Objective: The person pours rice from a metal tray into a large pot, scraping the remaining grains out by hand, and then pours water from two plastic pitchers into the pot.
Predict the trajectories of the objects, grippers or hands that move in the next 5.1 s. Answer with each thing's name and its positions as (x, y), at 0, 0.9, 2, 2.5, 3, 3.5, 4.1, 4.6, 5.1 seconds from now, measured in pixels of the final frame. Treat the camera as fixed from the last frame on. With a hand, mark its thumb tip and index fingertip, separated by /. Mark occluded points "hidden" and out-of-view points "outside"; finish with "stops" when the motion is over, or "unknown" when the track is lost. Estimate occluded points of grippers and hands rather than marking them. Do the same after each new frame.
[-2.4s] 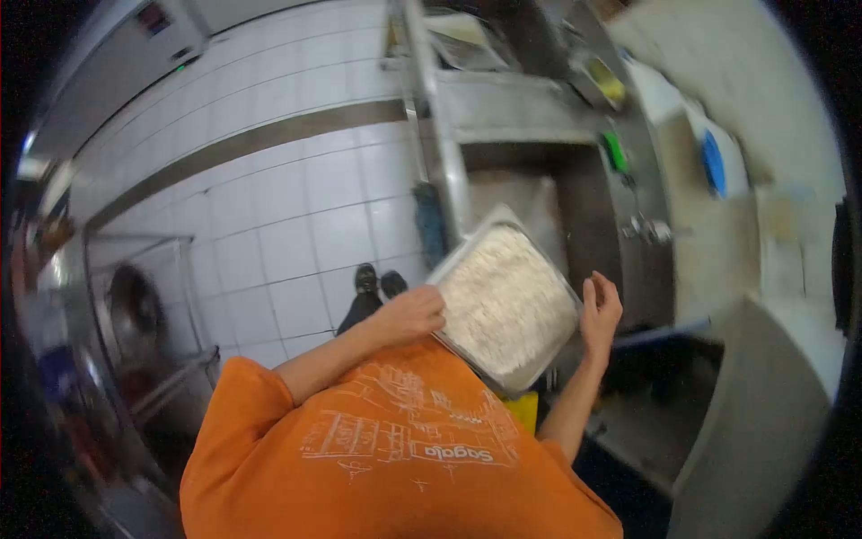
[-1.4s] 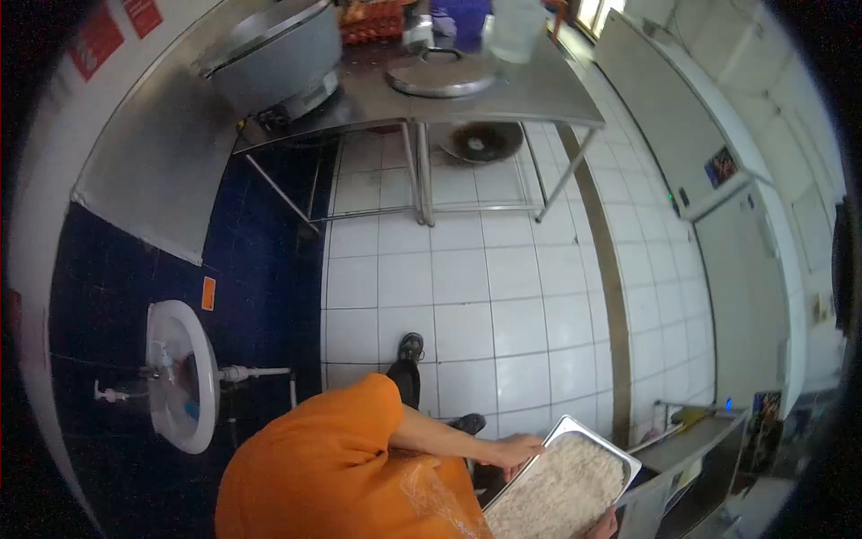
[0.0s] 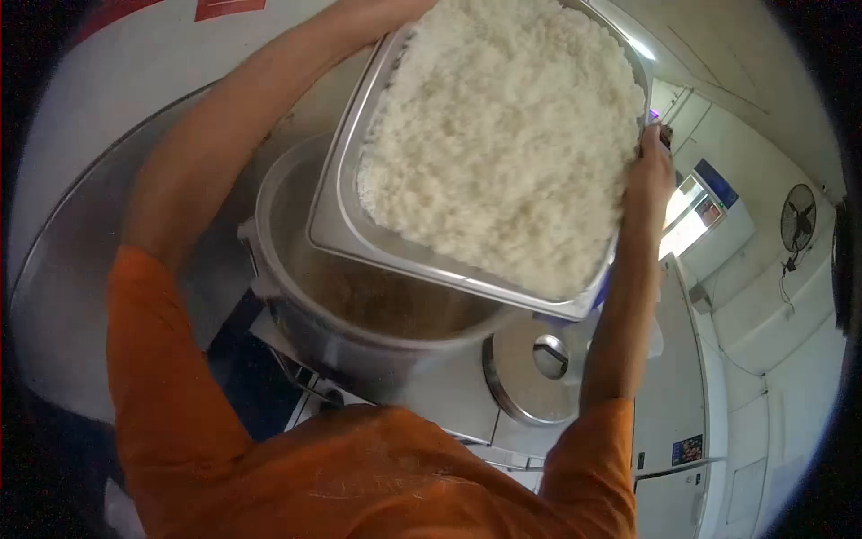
rectangular metal tray: (492, 146) (447, 87) (457, 80) (466, 82) (470, 79) (469, 100) (460, 120) (466, 132) (477, 113)
left hand: outside (341, 18)/(351, 37) (352, 47)/(367, 49) (361, 39)/(370, 40) (391, 31)/(384, 44) (399, 52)/(399, 55) (394, 41)/(406, 29) (452, 38)/(451, 42) (456, 33)/(452, 36)
right hand: (653, 126)/(628, 142) (615, 131)/(597, 129) (585, 147)/(571, 149) (589, 137)/(579, 137) (574, 115)/(567, 114) (554, 136)/(552, 139) (542, 139)/(545, 143) (529, 179)/(538, 166) (456, 289)/(450, 265)

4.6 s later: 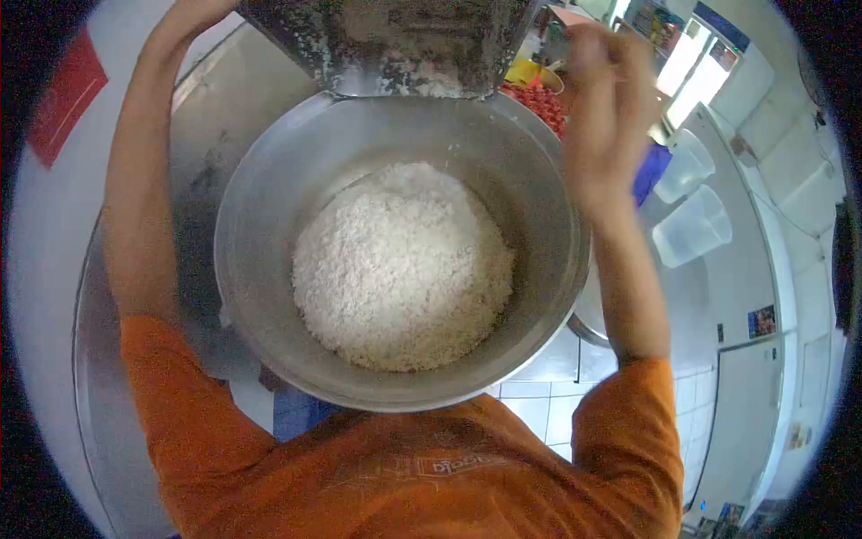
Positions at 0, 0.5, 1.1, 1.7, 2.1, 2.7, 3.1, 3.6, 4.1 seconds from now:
rectangular metal tray: (397, 38) (399, 5) outside (302, 10) (288, 22) (315, 19) (321, 36) (395, 62) (319, 42)
right hand: (524, 72)/(530, 45) (472, 271)/(454, 234) (416, 274)/(399, 245) outside (390, 67)/(394, 40) (381, 74)/(410, 40) (403, 4)/outside outside unknown

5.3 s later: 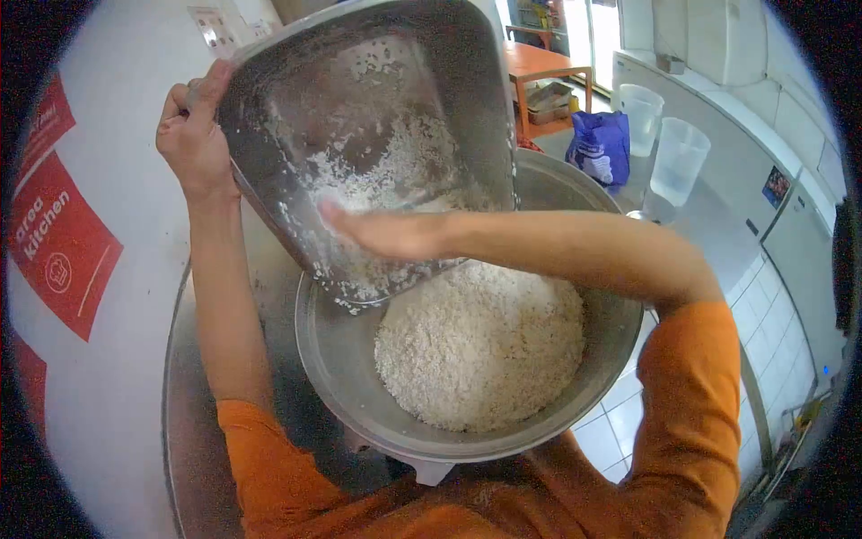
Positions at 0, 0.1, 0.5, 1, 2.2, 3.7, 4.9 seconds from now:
rectangular metal tray: (374, 146) (377, 147) (378, 145) (352, 141) (330, 122) (357, 103) (412, 159)
left hand: (224, 64)/(198, 110) (233, 65)/(204, 110) (212, 73)/(202, 107) (195, 59)/(181, 85) (153, 100)/(159, 144) (130, 94)/(145, 117) outside/(289, 8)
right hand: (308, 206)/(300, 195) (306, 122)/(311, 126) (292, 58)/(258, 110) (408, 166)/(414, 97) (399, 184)/(402, 165) (256, 245)/(253, 188) (407, 57)/(341, 38)

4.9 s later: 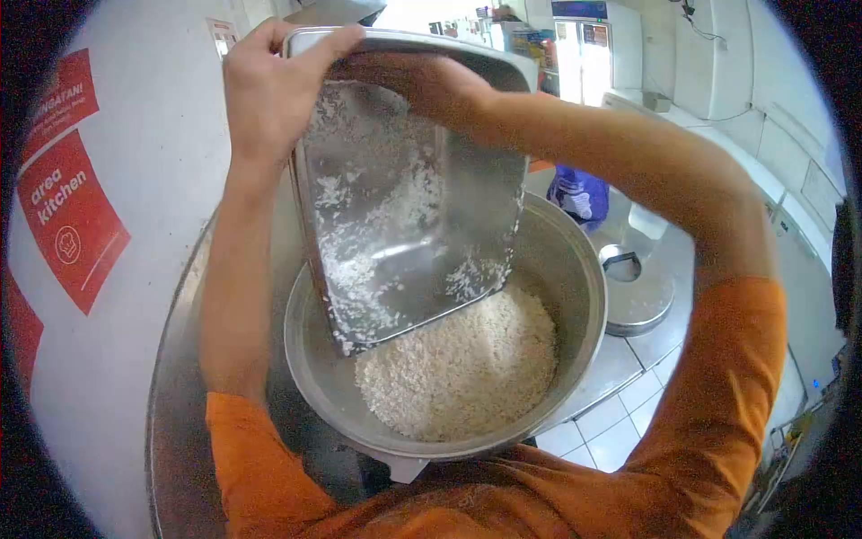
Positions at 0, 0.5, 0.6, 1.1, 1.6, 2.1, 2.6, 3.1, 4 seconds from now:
rectangular metal tray: (404, 182) (390, 162) (391, 158) (379, 160) (374, 158) (356, 178) (362, 193) (342, 185) (310, 176)
left hand: (349, 32)/(318, 47) (307, 43)/(287, 25) (308, 44)/(290, 24) (278, 46)/(257, 26) (269, 49)/(245, 30) (242, 73)/(225, 47) (260, 71)/(241, 38) (243, 84)/(220, 66) (180, 109)/(157, 105)
right hand: (405, 96)/(351, 74) (408, 234)/(420, 199) (388, 230)/(401, 198) (369, 245)/(382, 213) (386, 181)/(348, 138) (378, 128)/(361, 93) (410, 112)/(356, 94) (388, 123)/(389, 88) (471, 264)/(405, 186)

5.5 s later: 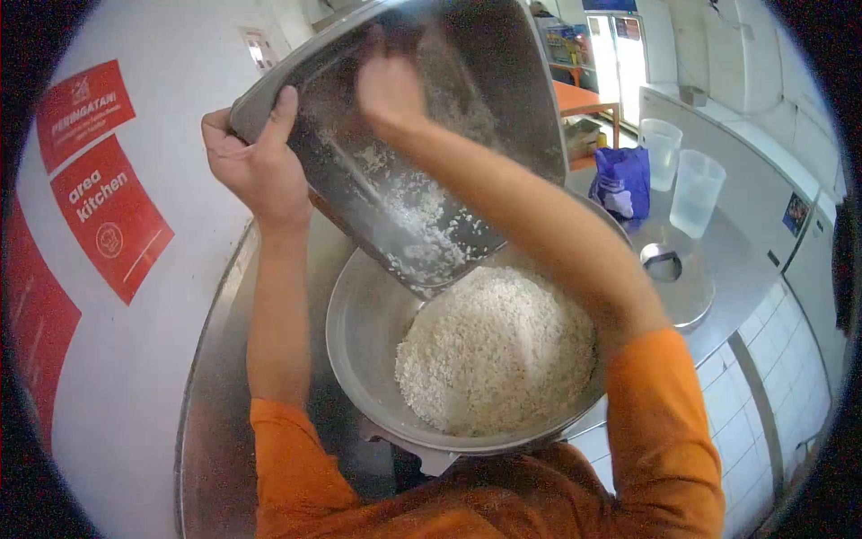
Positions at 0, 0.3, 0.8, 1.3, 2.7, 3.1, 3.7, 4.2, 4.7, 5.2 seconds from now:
rectangular metal tray: (411, 135) (415, 132) (393, 135) (388, 128) (393, 121) (403, 120) (370, 144) (397, 197) (426, 188) (389, 188)
left hand: (286, 91)/(253, 106) (263, 96)/(240, 110) (244, 112)/(216, 121) (234, 107)/(207, 124) (234, 93)/(207, 107) (250, 91)/(222, 104) (195, 104)/(175, 111) (269, 118)/(229, 127) (288, 103)/(246, 114) (232, 113)/(190, 122)
right hand: (363, 40)/(384, 50) (301, 75)/(269, 107) (321, 51)/(262, 91) (280, 122)/(289, 159) (273, 118)/(271, 138) (261, 116)/(274, 92) (327, 220)/(343, 188) (319, 133)/(326, 41) (329, 184)/(330, 140) (436, 191)/(465, 138)

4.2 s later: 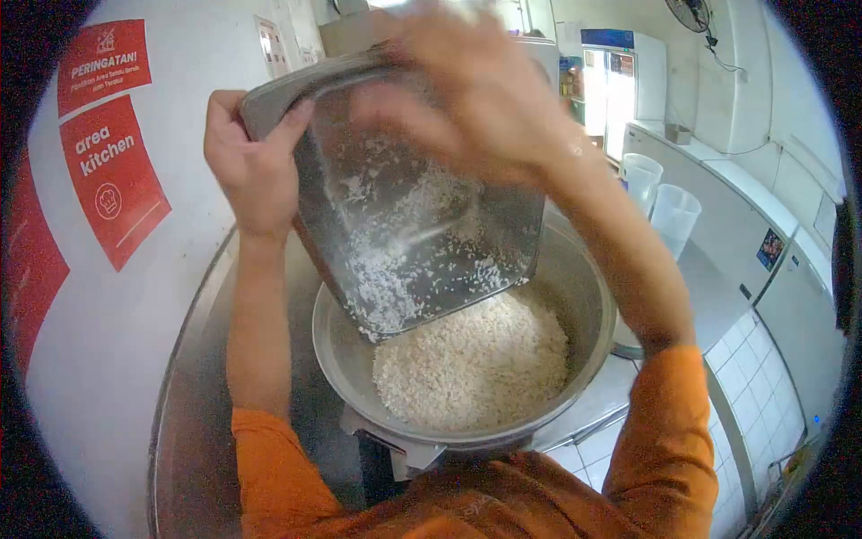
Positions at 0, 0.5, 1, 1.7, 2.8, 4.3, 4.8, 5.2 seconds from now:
rectangular metal tray: (411, 189) (437, 184) (408, 179) (358, 190) (371, 171) (324, 181) (331, 177) (349, 173)
left hand: (307, 101)/(268, 101) (329, 90)/(287, 92) (281, 86)/(239, 85) (267, 73)/(238, 73) (252, 86)/(227, 84) (218, 80)/(183, 71) (238, 74)/(201, 70) (257, 77)/(224, 77)
right hand: (374, 114)/(392, 41) (356, 167)/(353, 132) (436, 194)/(464, 151) (389, 207)/(368, 158) (282, 134)/(296, 142) (386, 245)/(357, 204) (344, 169)/(337, 118) (328, 153)/(320, 87)

